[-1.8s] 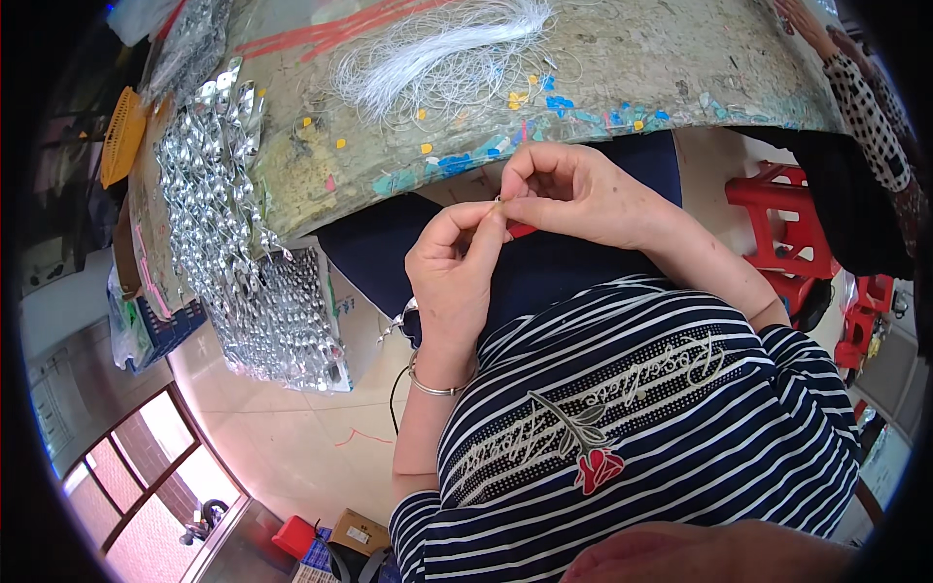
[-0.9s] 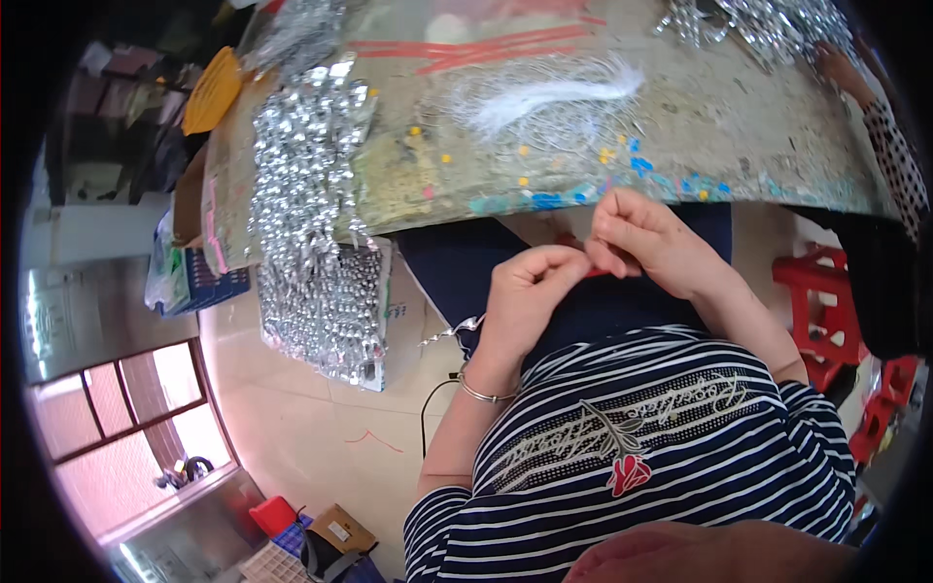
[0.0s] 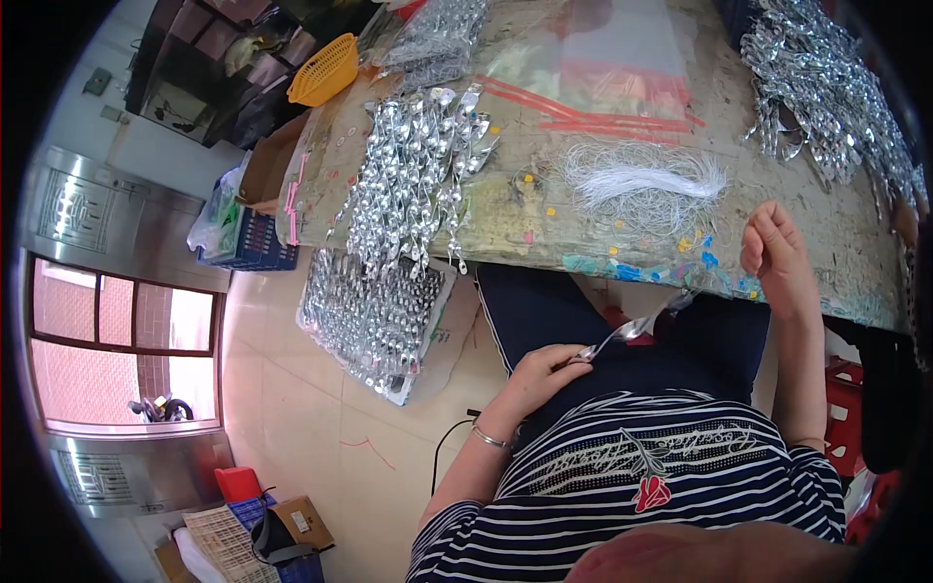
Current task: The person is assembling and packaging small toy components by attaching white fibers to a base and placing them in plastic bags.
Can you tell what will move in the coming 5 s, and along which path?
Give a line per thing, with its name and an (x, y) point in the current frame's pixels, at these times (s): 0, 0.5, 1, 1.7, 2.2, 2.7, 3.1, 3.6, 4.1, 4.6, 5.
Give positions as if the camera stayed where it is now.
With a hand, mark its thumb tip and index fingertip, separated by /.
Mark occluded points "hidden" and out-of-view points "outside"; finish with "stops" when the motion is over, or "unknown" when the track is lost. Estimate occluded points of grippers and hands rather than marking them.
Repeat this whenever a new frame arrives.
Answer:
silver spiral rod: (624, 334) (413, 198) hidden hidden hidden hidden hidden hidden hidden hidden hidden
silver spiral rod: hidden hidden hidden hidden hidden hidden hidden (778, 196) (759, 172) (644, 230) (532, 255)
silver spiral rod: hidden hidden hidden hidden hidden hidden hidden (769, 132) (741, 101) (753, 174) (753, 174)
silver spiral rod: hidden hidden hidden hidden hidden hidden hidden (788, 160) (780, 169) (777, 208) (777, 208)
white string: hidden hidden hidden (671, 154) (752, 173) (757, 203) (759, 222) (760, 241) hidden hidden hidden
left hand: (586, 367)/(588, 351) (414, 251)/(413, 248) (405, 204)/(406, 178) (534, 257)/(538, 241) (601, 278)/(610, 263) (630, 329)/(640, 317) (624, 336)/(635, 325) unknown
right hand: (760, 210)/(758, 227) (717, 227)/(699, 228) (702, 230)/(691, 232) (674, 156)/(676, 152) (765, 181)/(759, 188) (775, 170)/(780, 169) (763, 150)/(763, 163) (777, 265)/(781, 276) (797, 247)/(793, 253) (712, 312)/(713, 309) (701, 311)/(694, 287)

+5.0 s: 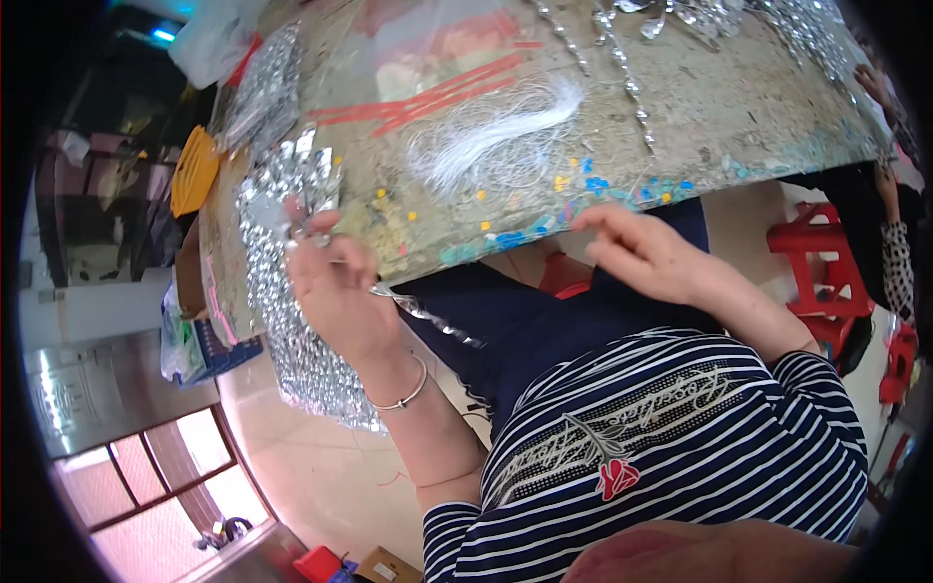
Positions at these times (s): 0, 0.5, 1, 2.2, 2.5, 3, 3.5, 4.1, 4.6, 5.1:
silver spiral rod: (379, 290) (504, 237) (517, 260) (485, 243) (498, 246) (502, 251) (512, 269) (523, 279) (534, 294) (539, 307)
white string: hidden hidden (540, 246) (516, 239) (519, 235) (517, 237) (516, 242) (539, 250) (538, 271) (537, 287)
left hand: (299, 245)/(297, 205) (525, 264)/(522, 232) (534, 272)/(530, 265) (490, 269)/(488, 232) (510, 278)/(496, 236) (517, 282)/(500, 242) (532, 294)/(510, 244) (532, 298)/(520, 254) (534, 319)/(530, 279) (540, 297)/(541, 288)
right hand: (595, 250)/(577, 229) (554, 237)/(529, 216) (548, 256)/(528, 230) (542, 242)/(546, 245) (542, 244)/(549, 242) (539, 247)/(546, 245) (535, 252)/(543, 253) (539, 264)/(543, 260) (535, 262)/(539, 273) (536, 278)/(544, 279)

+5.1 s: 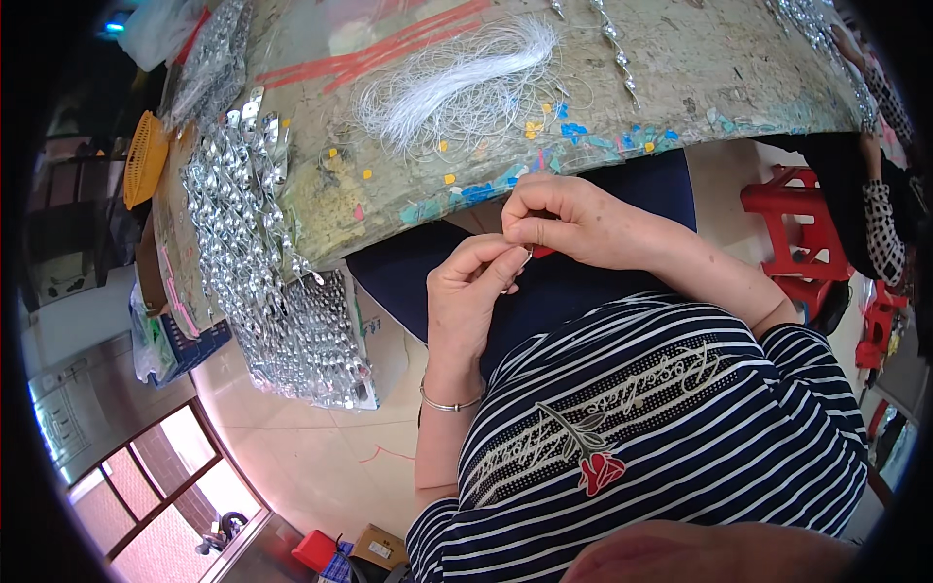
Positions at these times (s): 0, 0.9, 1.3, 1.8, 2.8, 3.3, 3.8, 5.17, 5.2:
silver spiral rod: (518, 265) (458, 382) (412, 348) (418, 345) (425, 339) (419, 344) stops
white string: (515, 243) (520, 221) (513, 226) (505, 236) (527, 224) (522, 226) (507, 228) stops
left hand: (518, 255)/(519, 244) (461, 264)/(461, 259) (481, 238)/(482, 237) (478, 238)/(477, 235) (515, 247)/(516, 249) (497, 235)/(506, 234) (509, 236)/(514, 234) (496, 240)/(496, 227) (495, 240)/(496, 226)
right hand: (515, 232)/(523, 234) (587, 176)/(588, 173) (552, 206)/(551, 198) (548, 235)/(541, 234) (525, 186)/(513, 188) (528, 197)/(516, 206) (524, 227)/(514, 225) (524, 212)/(520, 218) (524, 217)/(520, 222)

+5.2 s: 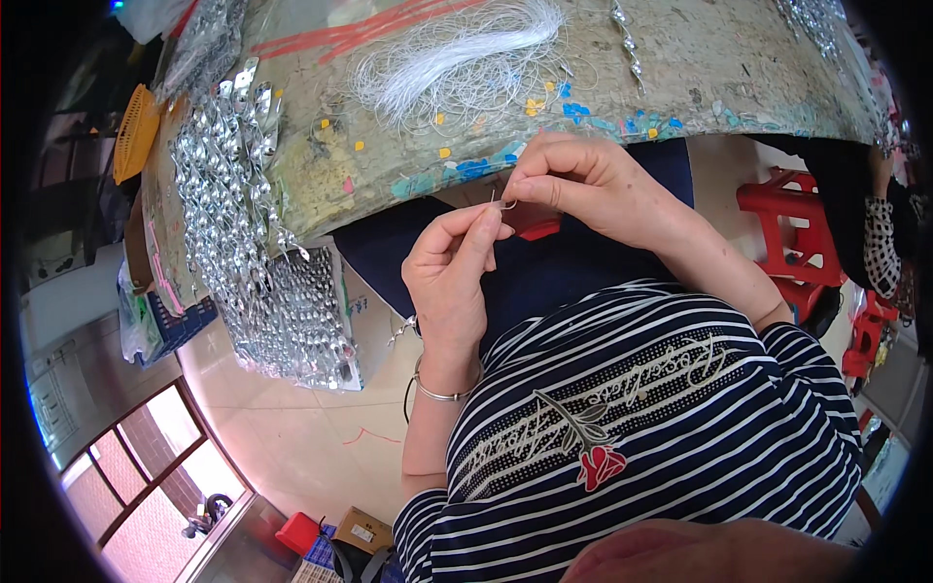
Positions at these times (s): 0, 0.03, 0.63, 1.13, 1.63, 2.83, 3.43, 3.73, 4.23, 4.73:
left hand: (491, 217)/(492, 203) (490, 217)/(491, 203) (507, 227)/(505, 213) (503, 212)/(509, 199) (497, 222)/(501, 206) (498, 219)/(503, 208) (495, 217)/(497, 213) stops
right hand: (522, 189)/(517, 195) (521, 194)/(517, 199) (517, 208)/(514, 209) (516, 190)/(508, 194) (530, 188)/(509, 190) (530, 221)/(523, 215) (520, 205)/(528, 202) (509, 204)/(520, 204) (508, 184)/(507, 183) (518, 213)/(518, 204)

